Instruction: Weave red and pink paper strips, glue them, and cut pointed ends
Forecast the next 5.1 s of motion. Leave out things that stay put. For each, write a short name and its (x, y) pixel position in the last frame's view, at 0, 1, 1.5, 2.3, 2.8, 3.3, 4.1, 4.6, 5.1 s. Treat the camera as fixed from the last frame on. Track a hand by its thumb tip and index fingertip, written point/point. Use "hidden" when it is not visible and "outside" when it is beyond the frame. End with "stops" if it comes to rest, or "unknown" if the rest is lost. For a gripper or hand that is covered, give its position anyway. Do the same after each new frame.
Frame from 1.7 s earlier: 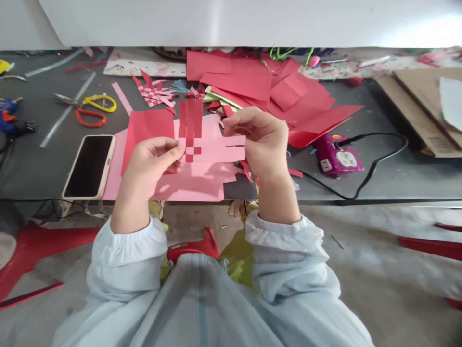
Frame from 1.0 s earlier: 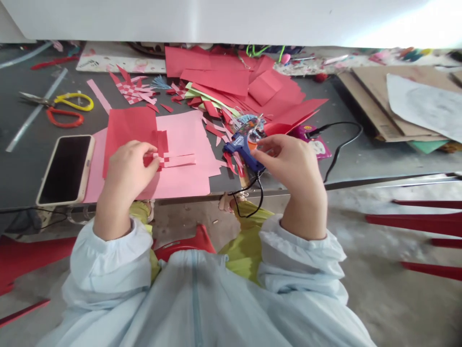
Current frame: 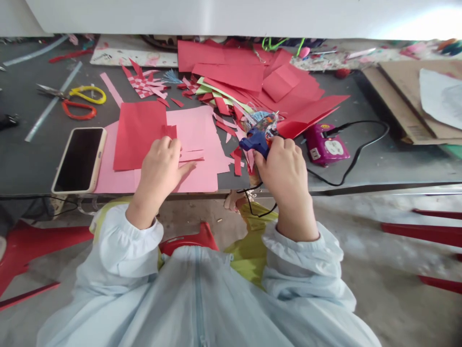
blue hot glue gun: (256, 143) (290, 117) (306, 114) (273, 120) (209, 149) stops
translucent glue stick: hidden (258, 77) (213, 124) stops
left hand: (192, 164)/(181, 155) (193, 155)/(192, 155) (178, 153)/(176, 155) (170, 153)/(167, 160) stops
right hand: (254, 152)/(266, 144) (281, 135)/(277, 137) (295, 128)/(294, 143) (282, 115)/(259, 146) (207, 147)/(216, 173) (209, 149)/(214, 174) (207, 150)/(217, 177) (207, 150)/(213, 174) (207, 150)/(213, 174)

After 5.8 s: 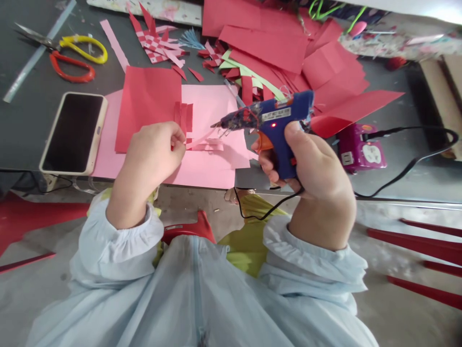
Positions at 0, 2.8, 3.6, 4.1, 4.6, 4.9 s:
blue hot glue gun: (275, 121) hidden (275, 112) (266, 107) (268, 106) (276, 105)
left hand: (179, 144)/(184, 143) (184, 166)/(201, 150) (149, 138)/(169, 130) (171, 149)/(188, 134) (178, 152)/(189, 147) (175, 153)/(188, 141)

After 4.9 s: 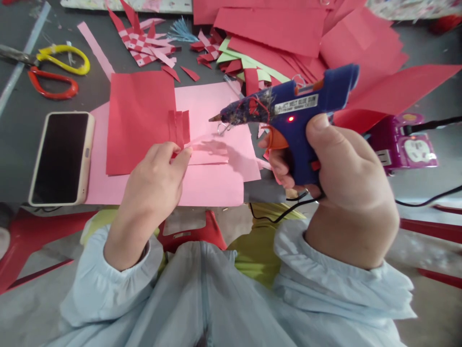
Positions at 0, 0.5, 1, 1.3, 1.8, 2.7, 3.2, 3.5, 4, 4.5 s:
blue hot glue gun: (294, 112) (254, 131) (238, 139) (238, 139) (239, 139) (238, 138) (283, 113) (285, 112) (291, 110) (293, 110)
right hand: (300, 117)/(270, 153) (257, 130)/(253, 173) (241, 138)/(246, 176) (242, 137)/(248, 177) (244, 139)/(249, 179) (244, 137)/(248, 177) (289, 113)/(267, 156) (292, 111)/(269, 158) (298, 114)/(269, 153) (300, 114)/(264, 152)

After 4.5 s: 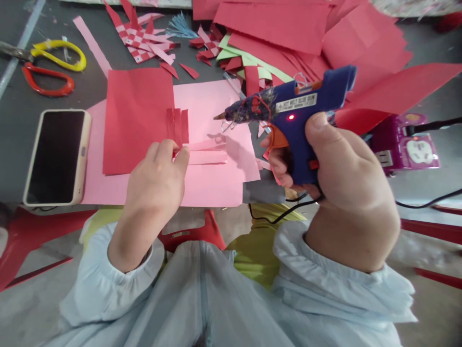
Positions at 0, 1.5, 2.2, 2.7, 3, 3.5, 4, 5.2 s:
blue hot glue gun: (294, 109) (303, 104) (298, 105) (296, 106) (300, 104) (311, 102) (334, 99) (309, 104)
left hand: (176, 166)/(185, 154) (188, 165)/(197, 145) (182, 168)/(184, 148) (162, 155)/(164, 113) (193, 160)/(159, 128) (193, 159)/(174, 115) (168, 145)/(172, 125) (177, 167)/(183, 154)
right hand: (302, 113)/(264, 152) (316, 101)/(263, 129) (299, 114)/(273, 152) (302, 114)/(273, 152) (307, 109)/(272, 148) (325, 104)/(277, 147) (342, 98)/(298, 149) (320, 107)/(271, 147)

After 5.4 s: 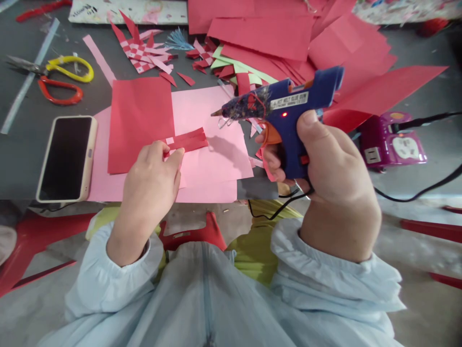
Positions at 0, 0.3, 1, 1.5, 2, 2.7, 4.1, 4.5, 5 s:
blue hot glue gun: (287, 107) (273, 115) (256, 122) (251, 117) (241, 118) (259, 107) (283, 90) (277, 92) (272, 100)
left hand: (176, 167)/(183, 155) (175, 168)/(184, 157) (175, 170)/(181, 160) (183, 170)/(192, 147) (187, 167)/(191, 145) (185, 166)/(179, 142) (188, 168)/(185, 146) (186, 168)/(188, 147) (174, 163)/(171, 142)
right hand: (298, 110)/(259, 146) (279, 114)/(262, 152) (255, 120)/(249, 153) (256, 114)/(242, 153) (252, 108)/(228, 153) (271, 99)/(240, 149) (288, 86)/(251, 124) (287, 90)/(247, 125) (280, 98)/(247, 136)

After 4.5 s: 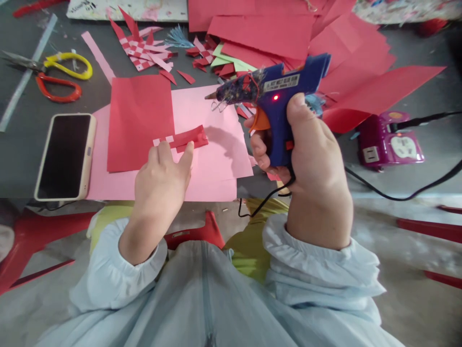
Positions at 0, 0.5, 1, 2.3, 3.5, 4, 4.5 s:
blue hot glue gun: (278, 91) (273, 98) (221, 129) (215, 132) (256, 102) stops
left hand: (186, 167)/(188, 145) (174, 162)/(171, 140) (163, 161)/(169, 143) (164, 163)/(171, 142) (160, 167)/(169, 154) (166, 165)/(173, 153) (172, 163)/(174, 153)
right hand: (288, 88)/(247, 124) (281, 96)/(247, 134) (222, 125)/(227, 165) (217, 128)/(227, 169) (261, 107)/(240, 137) (265, 105)/(239, 134) (266, 105)/(241, 134)

